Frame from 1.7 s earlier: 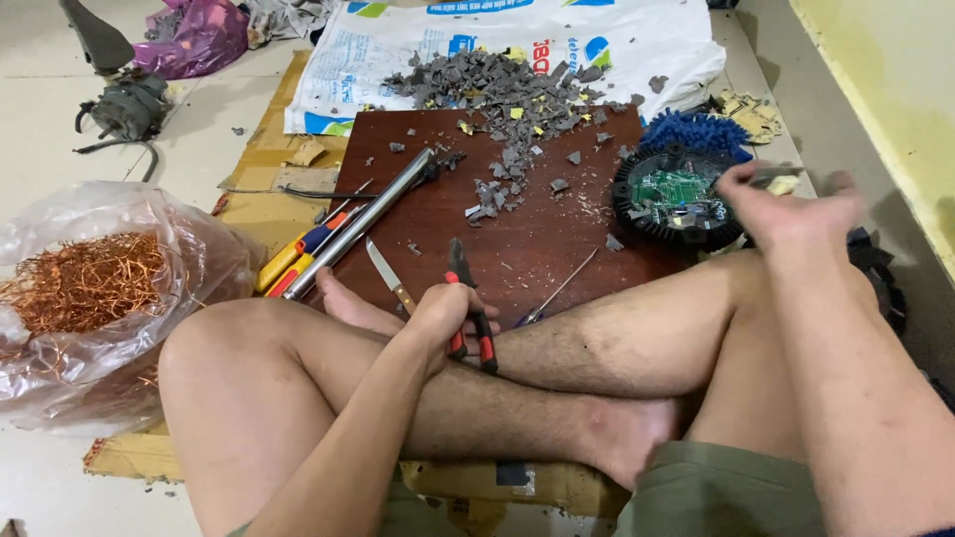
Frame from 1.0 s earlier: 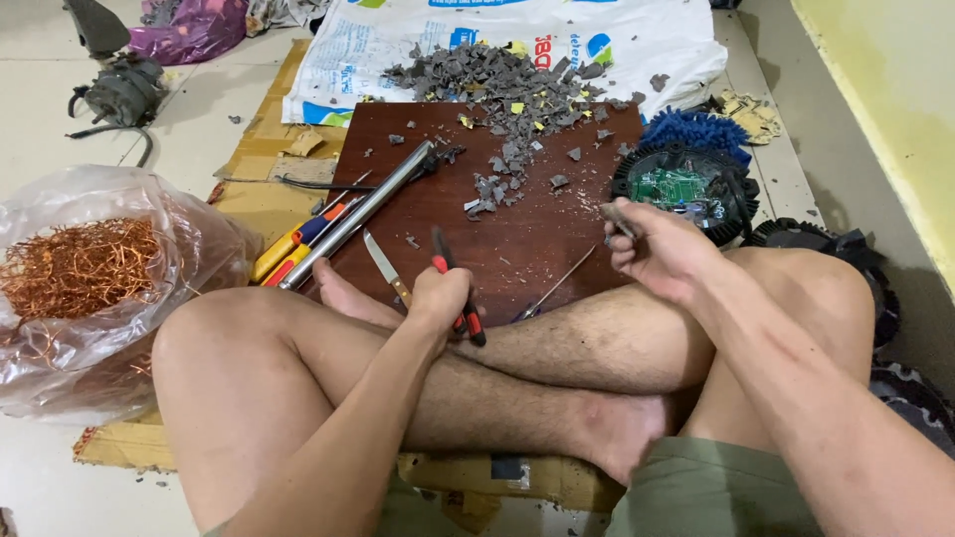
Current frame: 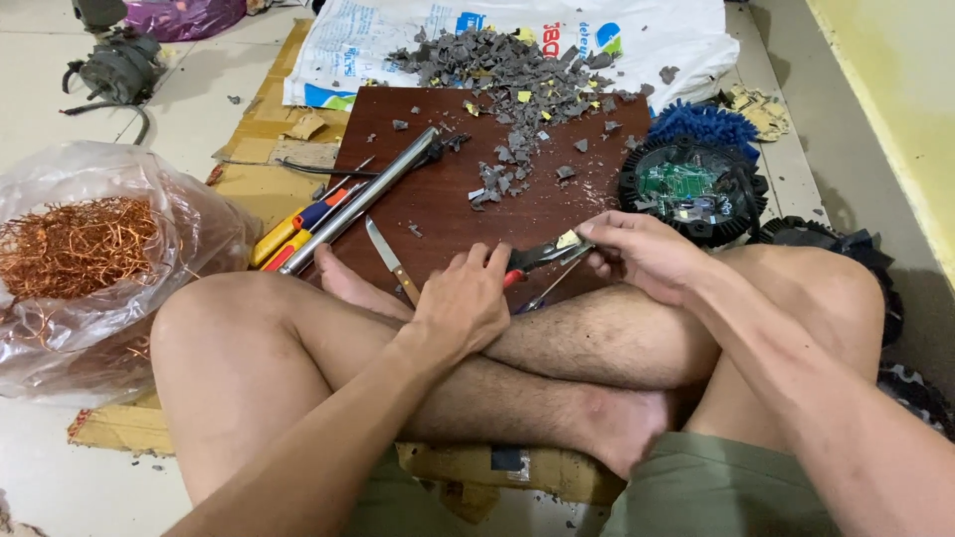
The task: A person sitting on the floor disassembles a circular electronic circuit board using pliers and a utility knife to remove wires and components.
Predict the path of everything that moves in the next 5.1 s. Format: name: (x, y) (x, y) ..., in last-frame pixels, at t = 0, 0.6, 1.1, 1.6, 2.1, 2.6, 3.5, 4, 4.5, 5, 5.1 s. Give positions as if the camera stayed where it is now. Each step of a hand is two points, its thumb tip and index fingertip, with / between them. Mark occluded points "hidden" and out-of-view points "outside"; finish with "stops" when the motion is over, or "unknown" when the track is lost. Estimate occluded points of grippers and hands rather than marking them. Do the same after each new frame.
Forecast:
red and black pliers: (522, 265) (544, 262) (543, 257) (537, 271) (512, 271) (515, 291) (419, 252) stops
small yellow-taped transformer: (567, 240) (581, 229) (585, 227) (581, 224) (537, 213) (543, 246) (495, 270) (497, 280) (494, 267) stops
small green circuit board fragment: (583, 242) (594, 232) (595, 233) (593, 234) (602, 204) (610, 213) (624, 230) stops
left hand: (490, 295)/(504, 252) (526, 294)/(520, 278) (533, 288)/(531, 272) (546, 281)/(549, 296) (525, 270)/(544, 290) (528, 303)/(540, 323) (501, 286)/(503, 260) (501, 293)/(501, 272) (504, 277)/(499, 255) stops
right hand: (580, 231)/(578, 234) (594, 204)/(589, 243) (600, 204)/(598, 235) (599, 198)/(605, 232) (621, 189)/(608, 215) (534, 260)/(540, 233) (500, 268)/(501, 267) (504, 273)/(505, 282) (520, 255)/(512, 265) (547, 211)/(547, 215) (509, 254)/(507, 249)

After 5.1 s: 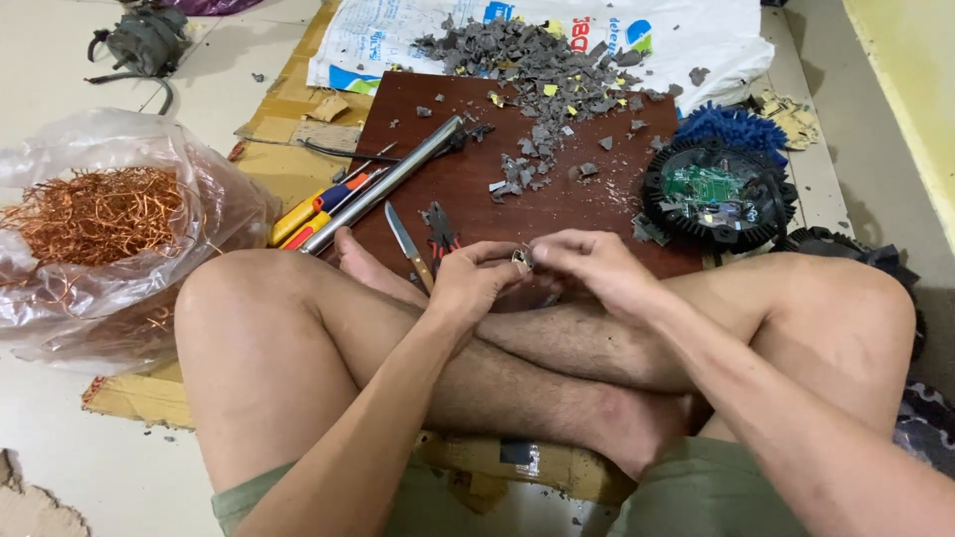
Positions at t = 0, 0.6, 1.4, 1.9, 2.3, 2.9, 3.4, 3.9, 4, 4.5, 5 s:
blue-handled screwdriver: hidden hidden hidden hidden (570, 282) (532, 284) (524, 293) (522, 290) (525, 289) (535, 278) (517, 262)
small yellow-taped transformer: (522, 257) (529, 271) (525, 269) (526, 267) (584, 250) (555, 270) (552, 269) (550, 269) (552, 269) stops
left hand: (529, 270)/(520, 243) (535, 276)/(528, 255) (530, 277)/(528, 255) (533, 279)/(530, 257) (549, 297)/(540, 283) (520, 316)/(524, 322) (513, 324)/(519, 317) (507, 327)/(519, 319) (507, 325)/(517, 331) (538, 327)/(544, 323) (518, 312)/(518, 311)
right hand: (535, 247)/(532, 242) (541, 266)/(534, 268) (535, 275)/(528, 263) (528, 270)/(522, 261) (588, 250)/(580, 240) (557, 263)/(551, 269) (553, 272)/(551, 268) (551, 274)/(548, 269) (551, 272)/(549, 267) (553, 265)/(552, 263) (559, 264)/(560, 260)

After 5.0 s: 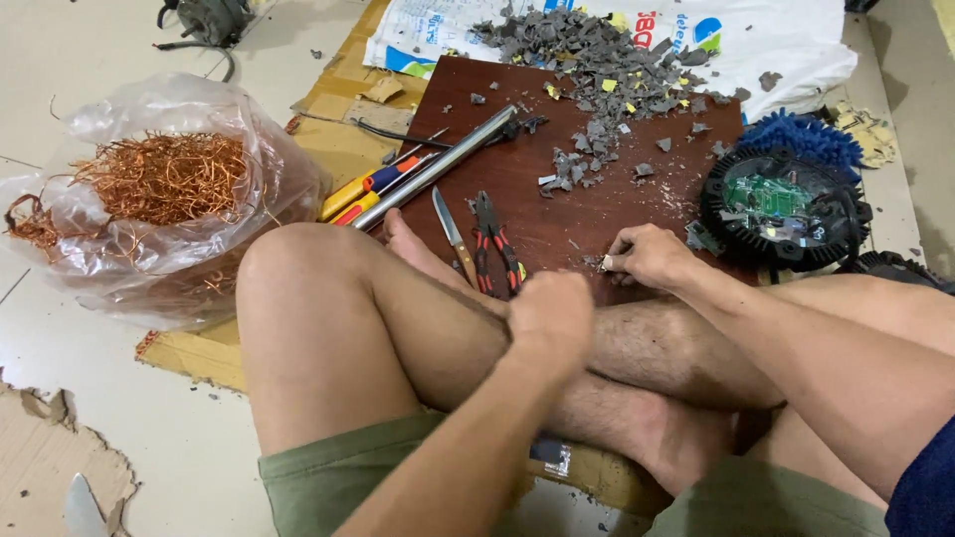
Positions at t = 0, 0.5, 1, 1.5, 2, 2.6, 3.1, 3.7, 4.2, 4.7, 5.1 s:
blue-handled screwdriver: (569, 257) (554, 243) (561, 220) stops
left hand: (564, 308)/(563, 307) (549, 280)/(545, 270) (606, 266)/(591, 250) (598, 275)/(591, 249) (604, 274)/(594, 253) (594, 270)/(598, 252) (603, 266)/(596, 261) (599, 262)/(595, 252) (598, 263)/(589, 255) stops
right hand: (606, 263)/(608, 259) (599, 251)/(607, 246) (609, 258)/(601, 256) (614, 254)/(605, 255) (595, 268)/(594, 267) (602, 260)/(599, 277) (597, 262)/(601, 284) (608, 235)/(599, 262) (597, 251)/(592, 263) (604, 254)/(596, 261) (608, 253)/(598, 263)

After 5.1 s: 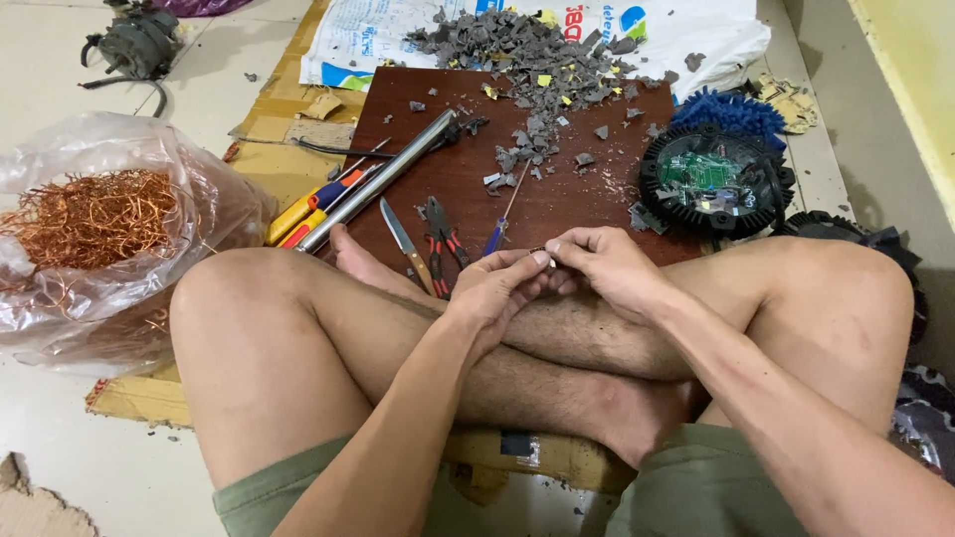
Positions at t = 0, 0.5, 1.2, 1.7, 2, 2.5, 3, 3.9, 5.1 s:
pale yellow tape scrap: hidden hidden hidden hidden hidden hidden (562, 236) (577, 188) (577, 188)
right hand: (547, 246)/(540, 256) (547, 252)/(540, 261) (542, 257)/(537, 263) (550, 255)/(544, 264) (552, 254)/(547, 266) (552, 254)/(549, 265) (565, 233)/(556, 238) (547, 255)/(546, 260) (553, 245)/(549, 252)

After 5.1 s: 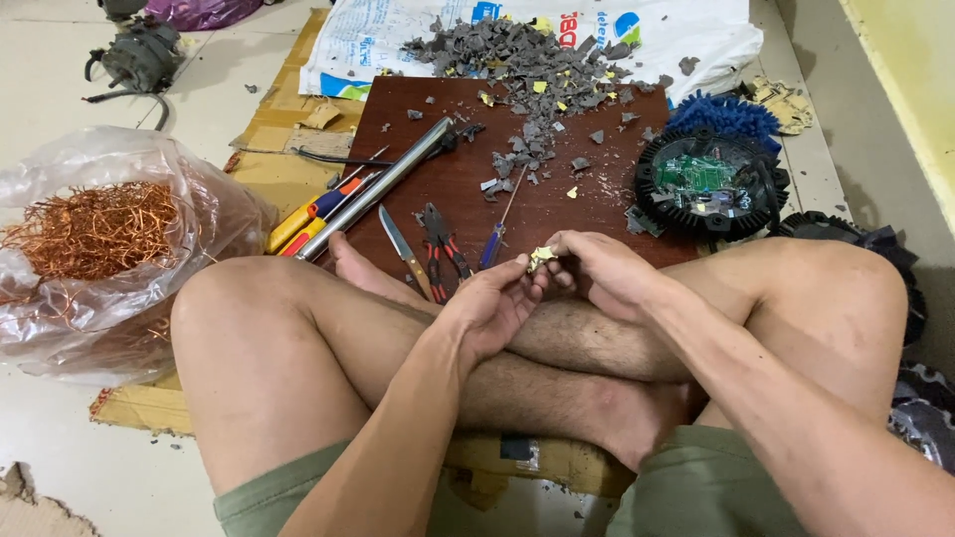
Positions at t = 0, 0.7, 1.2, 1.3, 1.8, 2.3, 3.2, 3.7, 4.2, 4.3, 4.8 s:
right hand: (548, 249)/(544, 256) (529, 249)/(535, 259) (536, 239)/(535, 255) (535, 239)/(536, 256) (540, 239)/(538, 253) (544, 239)/(536, 247) (539, 243)/(537, 260) (559, 231)/(553, 231) (529, 242)/(526, 244) (524, 264)/(530, 243) (536, 261)/(533, 242)

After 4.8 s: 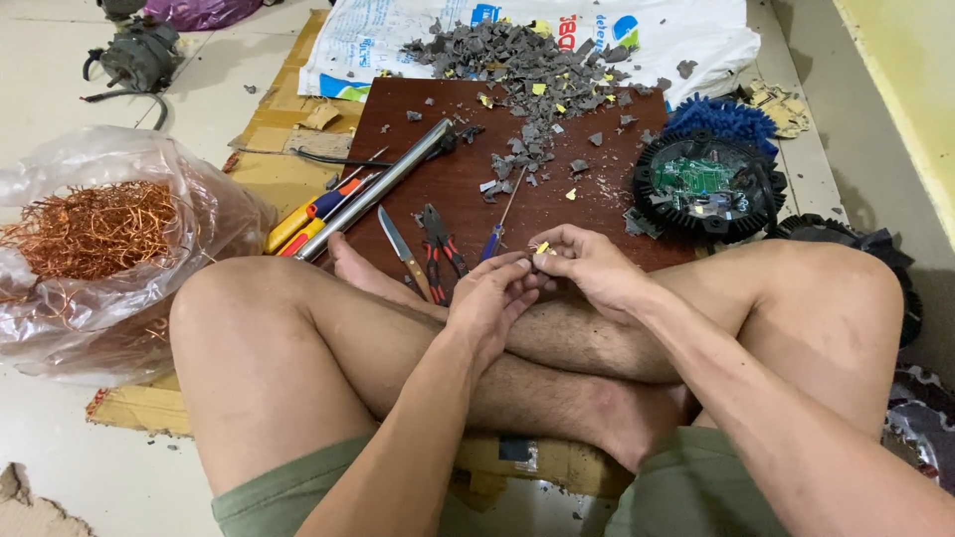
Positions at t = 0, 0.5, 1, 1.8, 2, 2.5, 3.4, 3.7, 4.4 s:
right hand: (535, 261)/(532, 243) (541, 250)/(538, 236) (522, 263)/(527, 267) (565, 238)/(563, 221) (536, 250)/(540, 245) (541, 259)/(537, 248) (550, 253)/(552, 235) (551, 251)/(555, 234) (533, 255)/(529, 246)

